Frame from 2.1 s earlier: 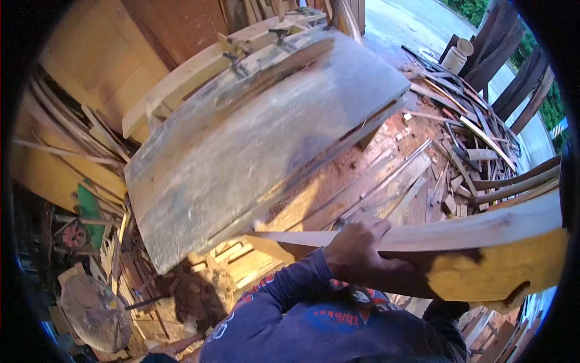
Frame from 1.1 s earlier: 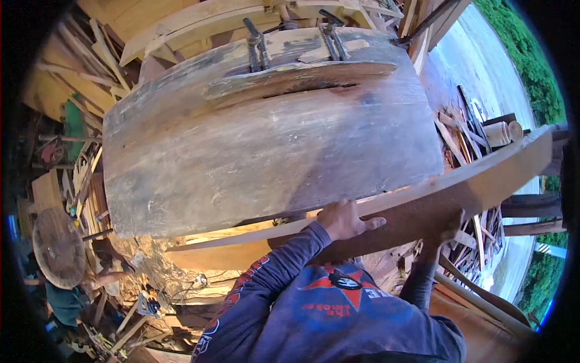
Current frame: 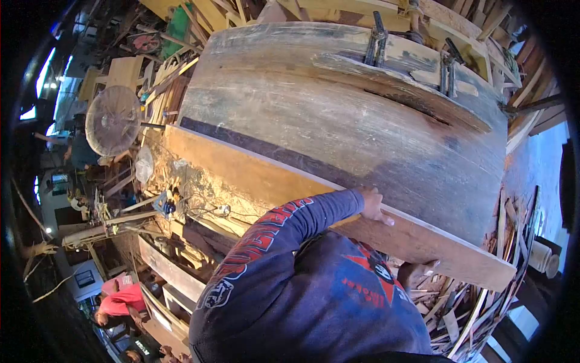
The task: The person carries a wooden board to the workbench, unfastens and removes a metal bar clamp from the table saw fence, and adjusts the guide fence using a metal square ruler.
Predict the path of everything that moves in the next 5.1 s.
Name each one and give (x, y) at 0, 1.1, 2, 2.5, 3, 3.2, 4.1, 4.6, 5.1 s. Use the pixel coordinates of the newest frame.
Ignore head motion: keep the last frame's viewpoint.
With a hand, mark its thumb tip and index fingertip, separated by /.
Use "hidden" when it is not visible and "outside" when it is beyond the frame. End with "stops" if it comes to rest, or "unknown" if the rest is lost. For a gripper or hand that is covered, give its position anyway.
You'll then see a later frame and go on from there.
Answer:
long wooden board: (335, 207) (366, 201) (410, 186) (416, 124) (432, 135) (428, 133) (450, 250) (433, 270) (484, 196)
left hand: (391, 225)/(371, 204) (324, 187)/(324, 170) (368, 163)/(346, 159) (361, 97)/(340, 104) (369, 99)/(350, 102) (407, 123)/(389, 114) (474, 298)/(469, 288) (450, 318)/(439, 312) (493, 277)/(484, 284)
right hand: (430, 255)/(437, 253) (440, 241)/(421, 253) (518, 240)/(522, 235) (528, 184)/(533, 183) (530, 188)/(535, 186) (532, 183)/(528, 181) (486, 310)/(483, 301) (503, 286)/(501, 277) (527, 217)/(523, 210)

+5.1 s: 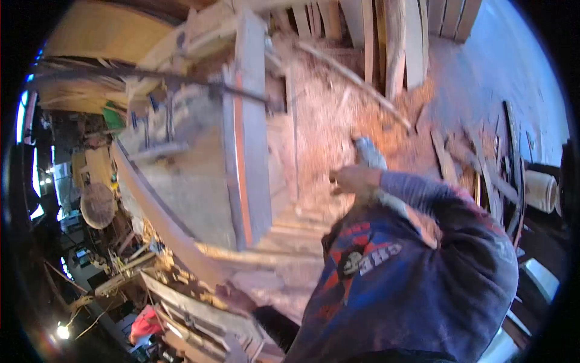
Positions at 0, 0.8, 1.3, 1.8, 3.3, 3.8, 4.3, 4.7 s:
long wooden board: (156, 218) (143, 202) stops
long metal bar clamp: (172, 79) (210, 81) (202, 119) (199, 141) hidden hidden (222, 93) (107, 74)
left hand: (224, 282)/(218, 286) (128, 75)/(133, 77) unknown
right hand: (333, 195)/(335, 183) (337, 92)/(335, 85) unknown

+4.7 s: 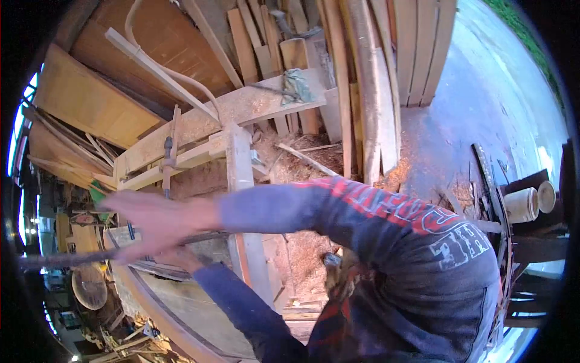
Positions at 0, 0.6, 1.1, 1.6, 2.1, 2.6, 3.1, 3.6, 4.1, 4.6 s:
long metal bar clamp: (127, 252) (166, 146) (221, 121) (261, 116) (277, 140) stops
grey saw tabletop with fence: (186, 295) (186, 295) (186, 295) (186, 295) (186, 295) (186, 295) (190, 285) (184, 289) (187, 285) (194, 285)
left hand: (165, 227)/(159, 230) (240, 151)/(229, 152) (276, 116)/(264, 115) (319, 238)/(318, 244) (341, 275)/(344, 278) outside (229, 347)/(233, 340) (228, 348)/(234, 339) (228, 348)/(237, 338) (222, 349)/(234, 338)
right hand: (127, 263)/(108, 205) (133, 103)/(147, 105) (225, 89)/(227, 92) (210, 87)/(216, 86) (232, 106)/(235, 105) (219, 197)/(223, 196) (227, 198)/(227, 197) (221, 198)/(241, 195) (213, 205)/(223, 202) (235, 185)/(237, 181)

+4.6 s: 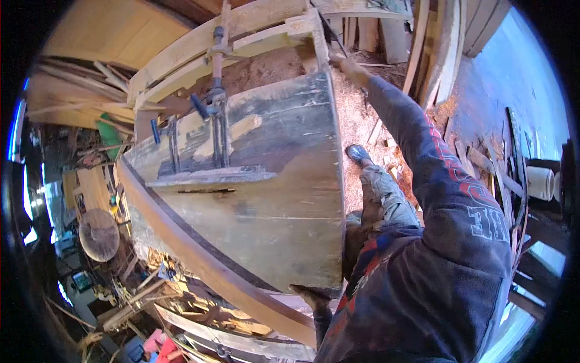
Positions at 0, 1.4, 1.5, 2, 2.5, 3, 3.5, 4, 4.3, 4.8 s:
grey saw tabletop with fence: (240, 200) (228, 210) (227, 207) (232, 204) (232, 190) (228, 172) (232, 187) (244, 194) stops
short reddish wood strip: hidden (484, 82) (477, 80) (456, 57) (376, 67) (339, 73) (347, 77) stops
left hand: (289, 288)/(298, 270) (288, 279)/(300, 263) (289, 280)/(300, 265) (294, 279)/(302, 268) (291, 269)/(295, 269) (290, 236)/(292, 241) (290, 262)/(287, 266) (356, 241)/(352, 246) (414, 194)/(411, 196) (410, 181)/(408, 184)

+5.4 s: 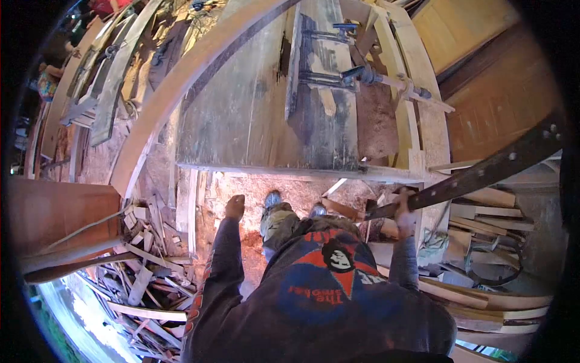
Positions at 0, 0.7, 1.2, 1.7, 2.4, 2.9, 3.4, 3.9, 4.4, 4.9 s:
long metal bar clamp: (449, 189) (439, 181) (390, 166) (353, 153) (361, 148) (356, 155) (361, 151) (363, 153) (362, 132) (352, 112)
short reddish wood strip: (343, 210) (343, 210) (301, 202) (311, 213) (326, 220) (324, 229) (344, 232) (372, 204) (389, 230) (389, 230)
left hand: (243, 195)/(242, 196) (218, 232)/(215, 232) (275, 197)/(277, 194) (315, 229)/(310, 224) (346, 237)/(339, 233) (358, 236)/(351, 234) (368, 238)/(360, 236) (389, 227)/(386, 229) (369, 152)/(361, 141) (361, 148)/(358, 142)
right hand: (403, 193)/(399, 197) (400, 172)/(395, 179) (445, 128)/(436, 147) (376, 117)/(374, 130) (375, 103)/(367, 103) (381, 105)/(372, 109) (385, 106)/(374, 92) (370, 108)/(364, 114) (366, 119)/(367, 105) (358, 268)/(360, 269)

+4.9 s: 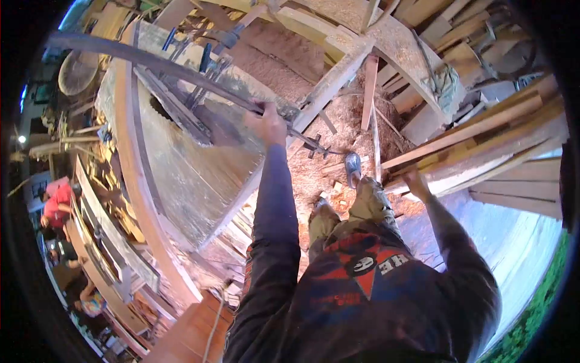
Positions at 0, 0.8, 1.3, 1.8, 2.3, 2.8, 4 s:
long metal bar clamp: (222, 93) (277, 137) (262, 156) (266, 152) (262, 157) (268, 156) (272, 147)
left hand: (266, 102)/(258, 101) (224, 85)/(223, 91) (210, 79)/(206, 85) (224, 74)/(219, 81) (207, 79)/(204, 85) (209, 80)/(205, 86) (224, 90)/(218, 100)
right hand: (400, 176)/(404, 174) (372, 202)/(372, 197) (359, 180)/(348, 185) (355, 196)/(338, 200) (370, 207)/(351, 209) (381, 203)/(366, 198) (348, 156)/(346, 155)

